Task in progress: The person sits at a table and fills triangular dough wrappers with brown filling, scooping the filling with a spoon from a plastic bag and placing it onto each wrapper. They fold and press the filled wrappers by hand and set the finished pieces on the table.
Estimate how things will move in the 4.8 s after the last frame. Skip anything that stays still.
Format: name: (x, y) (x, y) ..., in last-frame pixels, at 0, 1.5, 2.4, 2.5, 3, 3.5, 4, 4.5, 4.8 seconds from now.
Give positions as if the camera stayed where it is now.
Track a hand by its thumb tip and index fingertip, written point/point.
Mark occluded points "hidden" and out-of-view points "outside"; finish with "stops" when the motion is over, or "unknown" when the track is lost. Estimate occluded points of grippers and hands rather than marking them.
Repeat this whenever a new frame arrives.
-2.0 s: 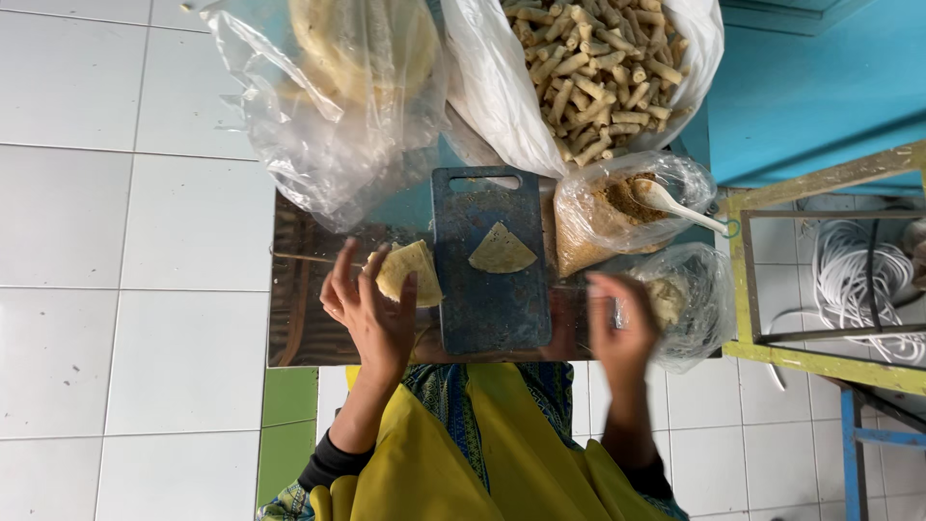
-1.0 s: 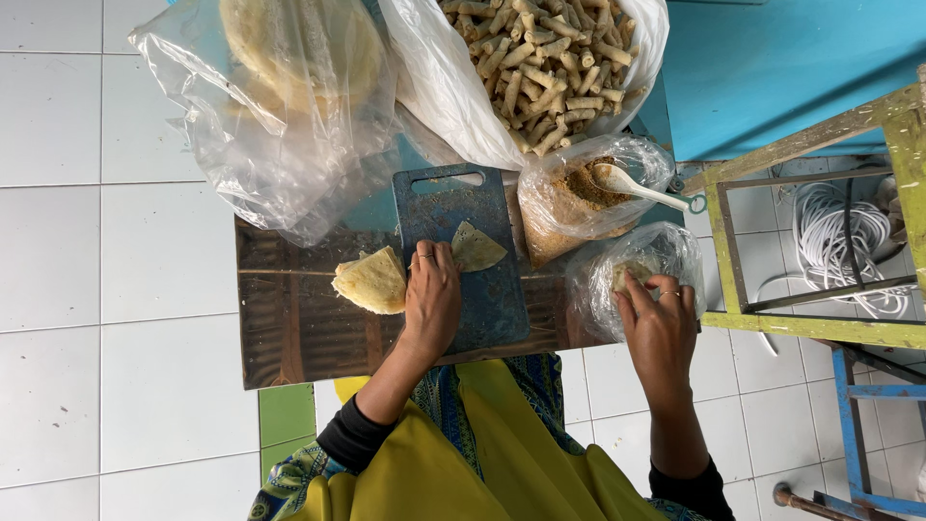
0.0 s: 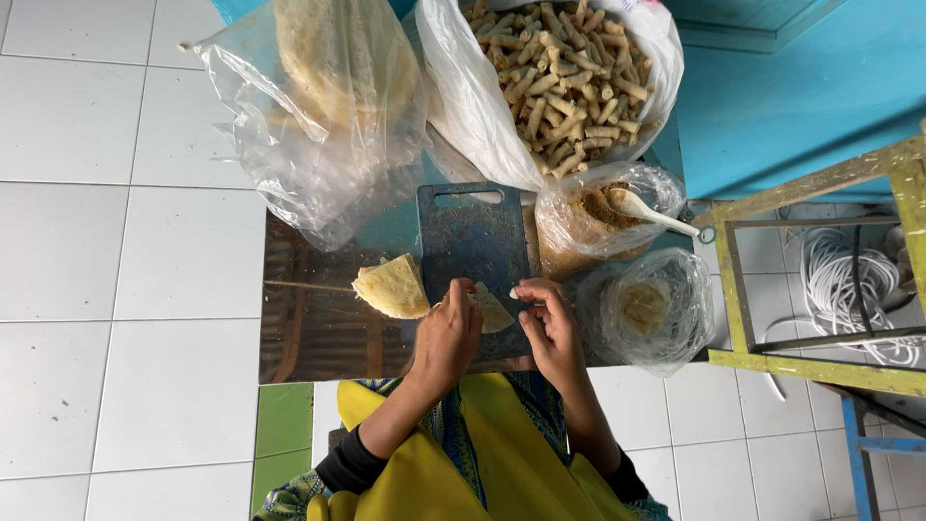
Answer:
triangular dough wrapper: (489, 310) (482, 293) stops
right hand: (522, 311)/(521, 289) (521, 294)/(497, 281) (505, 293)/(474, 278) (512, 295)/(480, 288) (516, 301)/(480, 273) (533, 307)/(504, 293) (651, 218)/(661, 210) (652, 215)/(653, 217) (637, 217)/(640, 218)

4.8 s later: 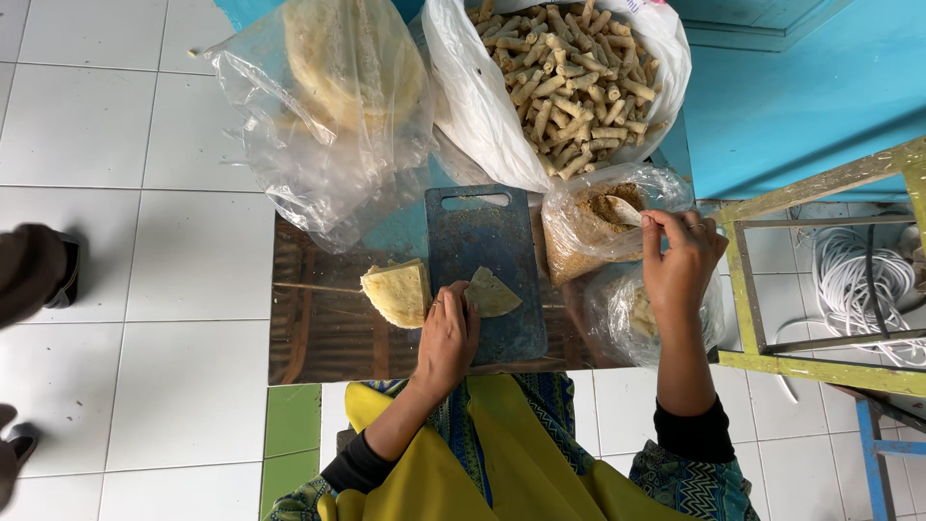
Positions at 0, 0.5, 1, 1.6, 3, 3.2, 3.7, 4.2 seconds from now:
white plastic spoon: (642, 220) (653, 216) (649, 216) (650, 215) (623, 255) (656, 214) stops
left hand: (471, 305)/(464, 286) (472, 305)/(463, 284) (473, 306)/(464, 285) (475, 306)/(466, 285) (473, 314)/(462, 288) (476, 315)/(464, 286) (470, 317)/(477, 300) (473, 313)/(473, 303)
right hand: (644, 218)/(648, 218) (659, 217)/(661, 215) (653, 216)/(655, 215) (659, 216)/(658, 213) (632, 268)/(636, 256) (661, 224)/(668, 205) (506, 306)/(519, 297) (503, 326)/(511, 314)

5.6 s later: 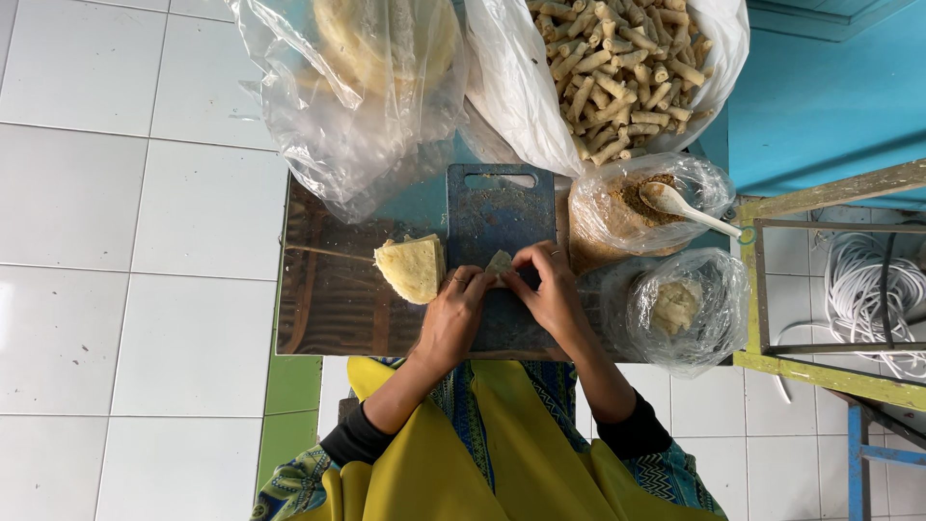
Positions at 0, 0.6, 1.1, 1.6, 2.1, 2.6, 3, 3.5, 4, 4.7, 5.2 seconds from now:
triangular dough wrapper: (498, 269) (498, 268) (501, 260) (502, 238) (522, 207) hidden hidden hidden hidden hidden hidden
triangular dough wrapper: hidden hidden hidden hidden hidden (420, 255) (430, 245) (543, 229) (507, 285) stops
left hand: (482, 290)/(491, 277) (487, 270)/(479, 266) (488, 260)/(480, 255) (492, 212)/(484, 193) (391, 269)/(354, 252) (391, 257)/(392, 249) (406, 260)/(406, 248) (410, 263)/(367, 243) (484, 295)/(472, 269) (492, 303)/(481, 279) (486, 291)/(474, 283)
right hand: (509, 276)/(518, 264) (511, 272)/(522, 260) (514, 261)/(517, 253) (520, 265)/(507, 230) (534, 220)/(547, 205) (426, 276)/(433, 258) (440, 269)/(449, 256) (547, 243)/(549, 235) (677, 307)/(670, 286) (636, 318)/(659, 304) (557, 322)/(547, 294)

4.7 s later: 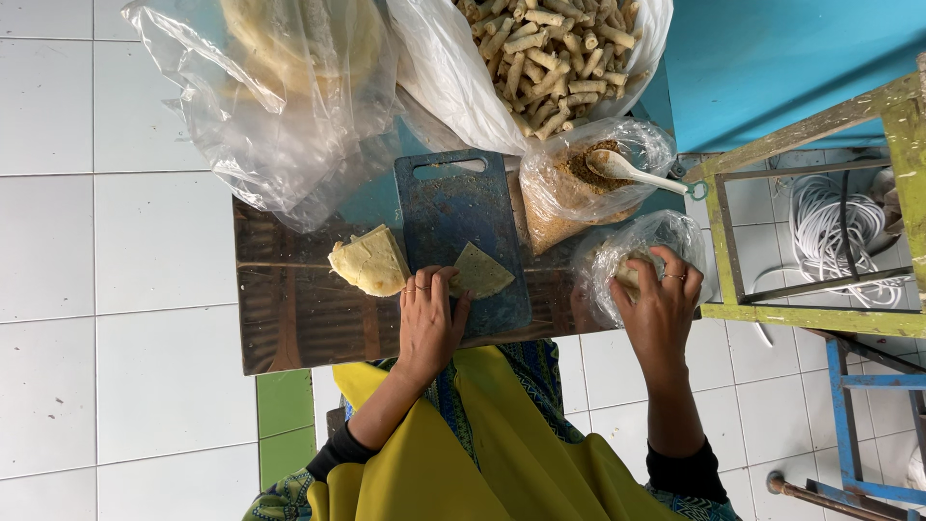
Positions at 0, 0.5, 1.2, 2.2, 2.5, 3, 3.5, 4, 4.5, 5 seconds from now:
white plastic spoon: (634, 174) (634, 174) (634, 174) (634, 174) (634, 174) (636, 171) (634, 177) (621, 200) (509, 276) (616, 215)
right hand: (611, 286)/(631, 269) (534, 301)/(521, 276) (523, 262)/(496, 248) (529, 269)/(489, 250) (516, 282)/(477, 268) (653, 187)/(664, 169) (644, 179)/(644, 175) (649, 206)/(645, 200) (523, 280)/(521, 273) (645, 236)/(645, 232)

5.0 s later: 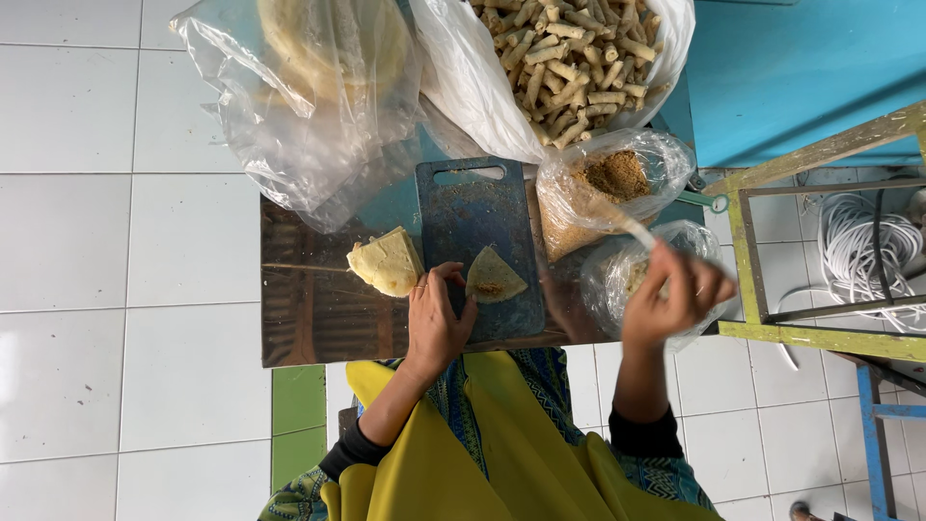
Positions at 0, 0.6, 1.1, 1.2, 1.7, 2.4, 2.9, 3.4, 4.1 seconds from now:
white plastic spoon: (632, 226) (642, 184) stops
triangular dough wrapper: (493, 278) (493, 278) (490, 272) (488, 273) (484, 266) (487, 267) (485, 264) (489, 246) hidden
left hand: (469, 298)/(456, 266) (466, 306)/(467, 287) (463, 298)/(475, 275) (469, 285)/(471, 273) (478, 277)/(466, 261) (478, 271)/(468, 266) (474, 267)/(466, 264) (481, 224)/(475, 195) (368, 260)/(363, 256)
right hand: (662, 248)/(662, 244) (514, 292)/(526, 286) (492, 312)/(494, 288) (491, 308)/(490, 289) (493, 274)/(495, 261) (503, 278)/(502, 264) (496, 268)/(500, 258) (510, 264)/(496, 228) (563, 115)/(573, 100)

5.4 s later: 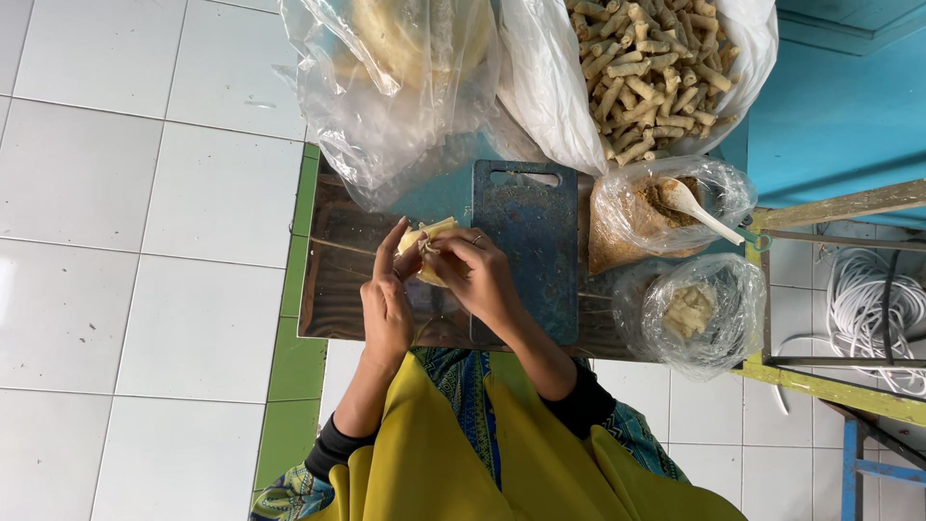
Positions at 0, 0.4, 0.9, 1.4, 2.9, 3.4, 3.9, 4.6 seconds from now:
triangular dough wrapper: (430, 246) (470, 230) (526, 229) (522, 258) (519, 260) (517, 262) stops
torn dough wrapper piece: hidden (496, 217) (562, 218) (606, 272) (379, 283) (366, 281) stops
left hand: (392, 270)/(399, 222) (419, 247)/(397, 219) (441, 252)/(426, 225) (512, 278)/(498, 248) (382, 282)/(374, 270) (491, 284)/(483, 271) (492, 269)/(482, 269) (495, 269)/(485, 269)
right hand: (432, 258)/(436, 246) (506, 213)/(492, 218) (582, 214)/(571, 213) (626, 265)/(615, 261) (524, 290)/(516, 281) (564, 293)/(552, 278) (678, 334)/(675, 316) (664, 346)/(654, 327)

